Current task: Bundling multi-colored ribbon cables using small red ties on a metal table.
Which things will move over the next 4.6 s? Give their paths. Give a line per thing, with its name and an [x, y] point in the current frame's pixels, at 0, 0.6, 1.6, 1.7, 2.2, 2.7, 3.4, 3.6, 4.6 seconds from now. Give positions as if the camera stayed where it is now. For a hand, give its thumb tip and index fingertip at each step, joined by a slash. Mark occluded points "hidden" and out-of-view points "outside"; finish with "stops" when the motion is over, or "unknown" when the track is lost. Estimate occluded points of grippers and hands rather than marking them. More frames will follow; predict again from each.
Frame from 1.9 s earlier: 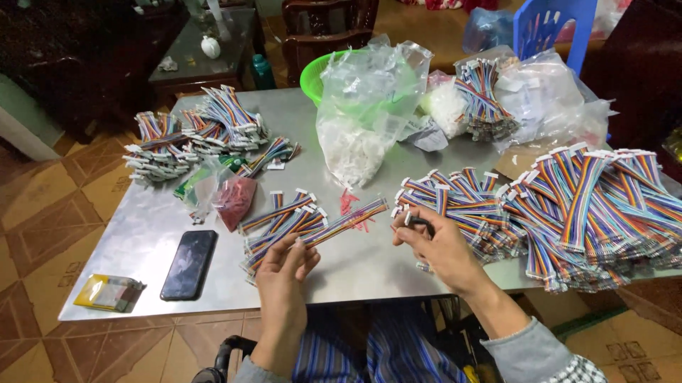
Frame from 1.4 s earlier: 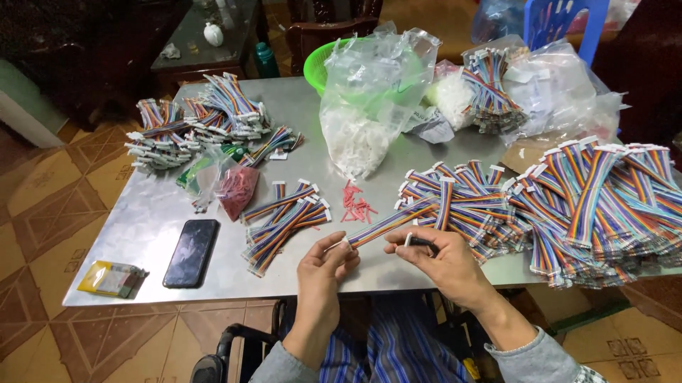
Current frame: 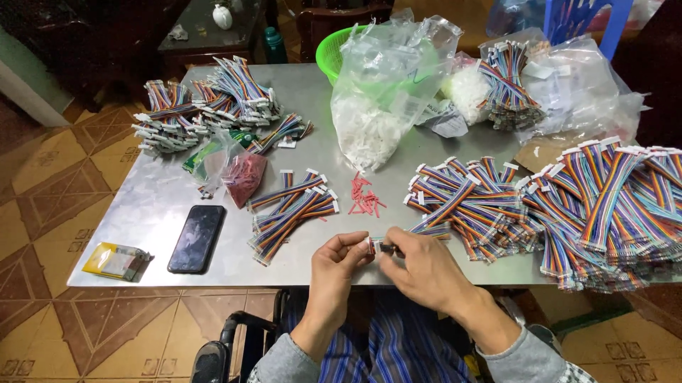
small black hand tool: [388, 249] hidden [381, 250] [383, 249] [395, 245] [406, 252] [431, 203] [401, 210] [428, 183]
rainbow ribbon cable: [411, 234] [416, 238] [411, 234] [411, 234] [402, 248] [400, 270] [443, 214] hidden hidden
left hand: [368, 243]/[368, 233] [372, 249]/[372, 242] [370, 248]/[370, 240] [369, 249]/[370, 243] [351, 236]/[361, 236] [352, 235]/[350, 257] [322, 199]/[316, 186] [322, 195]/[313, 187] [326, 220]/[321, 209]
right hand: [381, 256]/[391, 255] [378, 253]/[391, 260] [378, 251]/[393, 259] [375, 252]/[385, 258] [390, 251]/[405, 252] [385, 264]/[415, 272] [424, 211]/[424, 198] [395, 217]/[396, 209] [413, 189]/[416, 186]

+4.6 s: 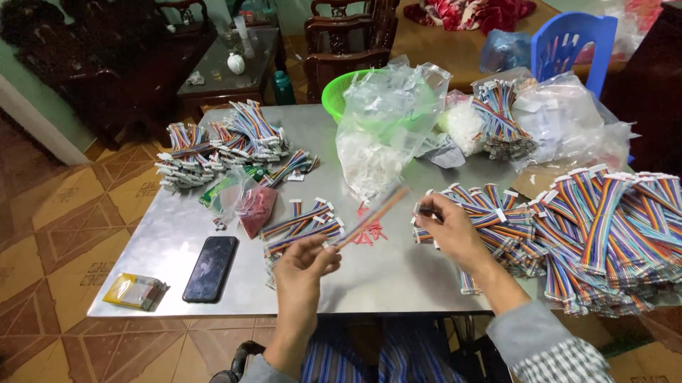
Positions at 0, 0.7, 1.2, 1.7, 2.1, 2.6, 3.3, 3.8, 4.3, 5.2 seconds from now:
small black hand tool: [428, 211] [401, 270] [392, 274] [393, 275] [394, 272] [397, 272] [408, 280] [456, 225] [397, 235] [418, 245]
rainbow ribbon cable: [369, 218] [413, 259] [407, 250] [414, 256] [414, 253] [406, 251] [405, 297] [456, 231] hidden hidden
left hand: [332, 248]/[327, 238] [372, 268]/[371, 257] [374, 270]/[377, 259] [380, 274]/[381, 266] [378, 269]/[378, 262] [368, 268]/[368, 261] [360, 266]/[360, 286] [351, 256]/[349, 248] [336, 224]/[339, 213] [332, 244]/[326, 229]
right hand: [415, 217]/[417, 215] [393, 272]/[383, 250] [381, 279]/[367, 255] [389, 276]/[404, 285] [387, 274]/[405, 282] [386, 268]/[396, 276] [387, 289]/[397, 296] [441, 240]/[442, 236] [386, 244]/[390, 232] [407, 250]/[400, 239]

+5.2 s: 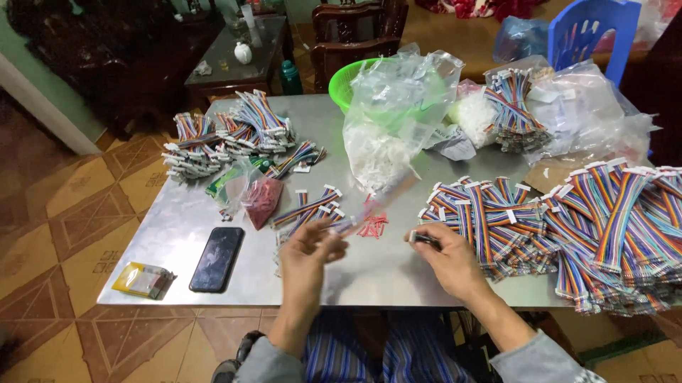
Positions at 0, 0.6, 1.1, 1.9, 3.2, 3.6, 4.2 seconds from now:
small black hand tool: [426, 239] [424, 256] [413, 264] [401, 269] [413, 246] [440, 220] [391, 227]
rainbow ribbon cable: [375, 206] [418, 253] [422, 257] [425, 255] [414, 251] [470, 225] hidden
left hand: [338, 237]/[333, 222] [377, 260]/[379, 248] [384, 263]/[389, 256] [387, 270]/[388, 262] [370, 254]/[372, 249] [355, 229]/[355, 217] [333, 206]/[336, 196]
right hand: [415, 244]/[408, 233] [404, 261]/[397, 242] [387, 272]/[387, 251] [395, 269]/[413, 281] [401, 254]/[413, 250] [429, 232]/[429, 221] [390, 235]/[388, 228]

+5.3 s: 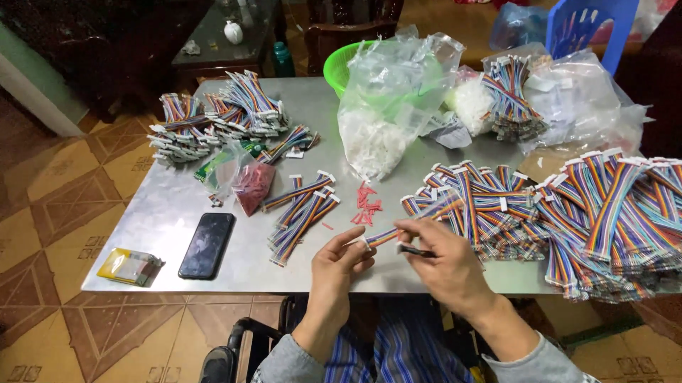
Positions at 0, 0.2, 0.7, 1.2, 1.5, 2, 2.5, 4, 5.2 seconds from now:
small black hand tool: [417, 251] [398, 255] [400, 250] [405, 241] [397, 255] [395, 256] [397, 253] [434, 207] hidden
rainbow ribbon cable: [413, 221] [421, 237] [422, 244] [416, 239] [419, 241] [419, 252] [421, 247] [429, 218] hidden
left hand: [364, 244]/[363, 229] [375, 249]/[375, 240] [380, 249]/[384, 243] [370, 247]/[371, 239] [373, 249]/[374, 242] [376, 250]/[380, 244] [377, 252]/[377, 245] [339, 220]/[330, 203] [284, 185]/[295, 168]
right hand: [407, 252]/[395, 225] [396, 257]/[383, 234] [384, 256]/[378, 239] [389, 250]/[386, 233] [386, 258]/[380, 241] [376, 261]/[380, 251] [389, 256]/[406, 267] [422, 219]/[422, 219] [334, 231]/[336, 227]

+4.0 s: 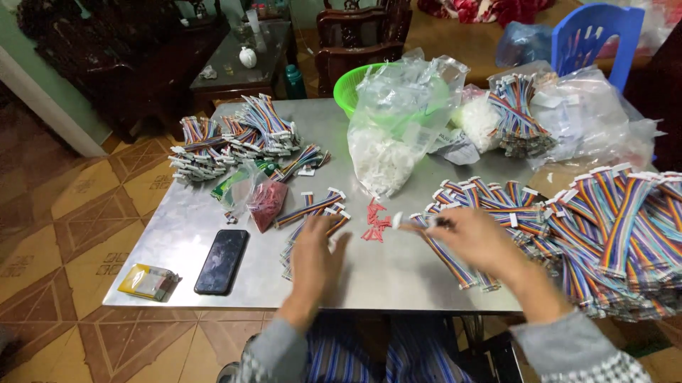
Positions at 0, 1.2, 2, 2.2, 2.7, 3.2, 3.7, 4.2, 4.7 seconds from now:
small black hand tool: [443, 223] hidden [423, 266] [410, 274] [399, 267] [396, 270] [392, 272] [410, 255] [429, 239]
rainbow ribbon cable: hidden [326, 225] [427, 245] [431, 250] [422, 252] [425, 253] [420, 247] [413, 254] hidden
left hand: [350, 236]/[341, 219] [297, 204]/[307, 188] [378, 262]/[380, 254] [385, 265]/[386, 258] [384, 265]/[386, 258] [387, 271]/[388, 264] [381, 265]/[382, 259] [367, 267]/[370, 261] [354, 224]/[344, 212]
right hand: [432, 236]/[432, 236] [345, 247]/[347, 243] [409, 268]/[398, 247] [405, 278]/[389, 253] [389, 280]/[377, 255] [391, 274]/[407, 284] [393, 274]/[405, 282] [379, 270]/[387, 250] [416, 246]/[417, 237]

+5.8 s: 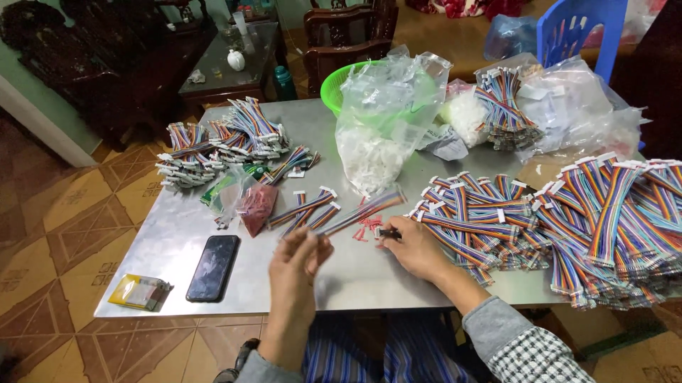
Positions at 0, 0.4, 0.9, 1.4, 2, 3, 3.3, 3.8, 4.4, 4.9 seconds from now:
small black hand tool: [389, 234] [403, 247] [393, 265] [386, 268] [393, 265] [408, 249] [412, 244] [398, 246] [397, 237] [414, 248]
rainbow ribbon cable: [359, 214] [373, 221] [411, 244] [409, 252] [418, 250] [408, 247] [406, 247] hidden hidden hidden
left hand: [314, 238]/[308, 230] [337, 252]/[333, 243] [368, 260]/[366, 252] [370, 263]/[373, 254] [374, 265]/[372, 258] [369, 265]/[369, 260] [365, 257]/[366, 247] [336, 216]/[332, 208] [330, 193]/[333, 188] [340, 244]/[337, 232]
right hand: [382, 241]/[388, 241] [387, 256]/[382, 246] [390, 268]/[375, 247] [376, 280]/[362, 251] [388, 267]/[404, 278] [377, 269]/[391, 277] [402, 253]/[408, 248] [394, 253]/[390, 244] [397, 243]/[389, 233] [399, 254]/[391, 242]

